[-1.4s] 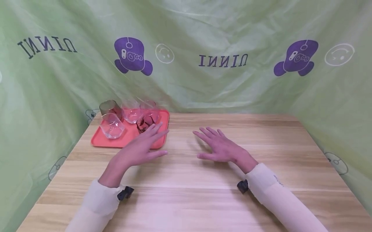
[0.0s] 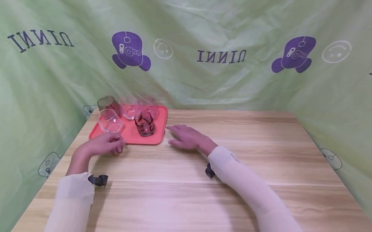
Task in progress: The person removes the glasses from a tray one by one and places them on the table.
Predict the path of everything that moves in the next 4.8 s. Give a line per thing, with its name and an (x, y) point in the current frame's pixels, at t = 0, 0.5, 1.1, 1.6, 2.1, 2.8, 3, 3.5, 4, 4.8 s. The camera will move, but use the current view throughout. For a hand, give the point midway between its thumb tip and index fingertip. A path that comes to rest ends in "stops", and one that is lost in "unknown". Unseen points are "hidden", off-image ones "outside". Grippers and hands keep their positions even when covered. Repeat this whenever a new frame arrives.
red plastic tray: (130, 126) (130, 126) (130, 126) (130, 126) (130, 125) (131, 126) (132, 126) (138, 127) (147, 128) (158, 129)
dark faceted glass: (145, 124) (145, 124) (145, 124) (145, 124) (145, 125) (146, 125) (147, 125) (153, 126) (162, 127) (174, 127)
pale purple glass: (148, 108) (148, 108) (148, 108) (148, 108) (148, 109) (149, 109) (150, 109) (156, 109) (163, 110) (174, 111)
left hand: (124, 146) (113, 141) (92, 131) (95, 127) unknown
right hand: (167, 134) (162, 135) (163, 135) (165, 136) (165, 136) (166, 136) (167, 136) (174, 138) (183, 139) (193, 140)

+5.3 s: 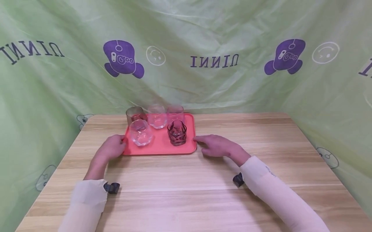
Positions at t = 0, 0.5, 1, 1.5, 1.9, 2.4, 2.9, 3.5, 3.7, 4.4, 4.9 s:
left hand: (125, 145) (129, 144) (135, 145) (134, 145) (135, 145) (133, 144) stops
right hand: (197, 144) (198, 144) (194, 137) (186, 131) (181, 130) (179, 130) (178, 130) stops

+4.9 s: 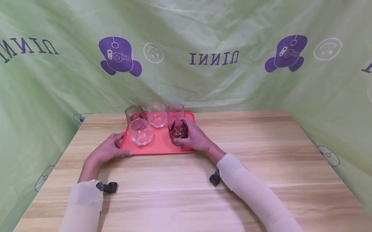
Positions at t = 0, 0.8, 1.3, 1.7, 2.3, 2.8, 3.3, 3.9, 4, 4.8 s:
dark faceted glass: (178, 132) (188, 127) (205, 123) (214, 118) (218, 115) stops
right hand: (175, 131) (185, 125) (203, 121) (214, 115) (219, 111) stops

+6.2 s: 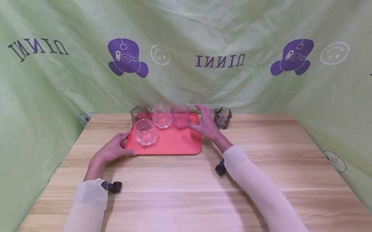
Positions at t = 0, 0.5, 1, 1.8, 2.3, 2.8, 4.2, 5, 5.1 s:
pale purple glass: (181, 117) (181, 117) (181, 117) (181, 117) (181, 117) (181, 117) (192, 109) (217, 102) (220, 102)
right hand: (192, 115) (187, 116) (184, 115) (181, 113) (181, 113) (181, 113) (192, 107) (219, 100) (223, 99)

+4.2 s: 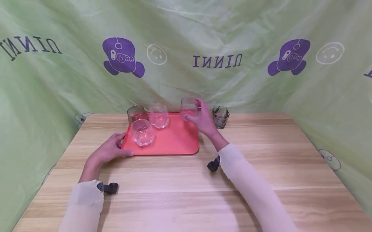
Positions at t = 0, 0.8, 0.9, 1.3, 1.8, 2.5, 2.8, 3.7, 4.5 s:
pale purple glass: (189, 110) (215, 103) (218, 102) (229, 101) (240, 104) (243, 112) (243, 114) stops
right hand: (190, 108) (217, 100) (220, 99) (234, 98) (244, 101) (247, 110) (247, 111) stops

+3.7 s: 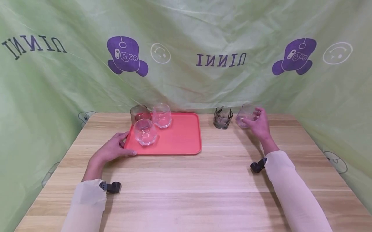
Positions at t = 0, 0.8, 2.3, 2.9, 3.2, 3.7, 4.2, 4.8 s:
right hand: (251, 114) (251, 113) (225, 103) (193, 114) (181, 117) (167, 122) (153, 126) (147, 129)

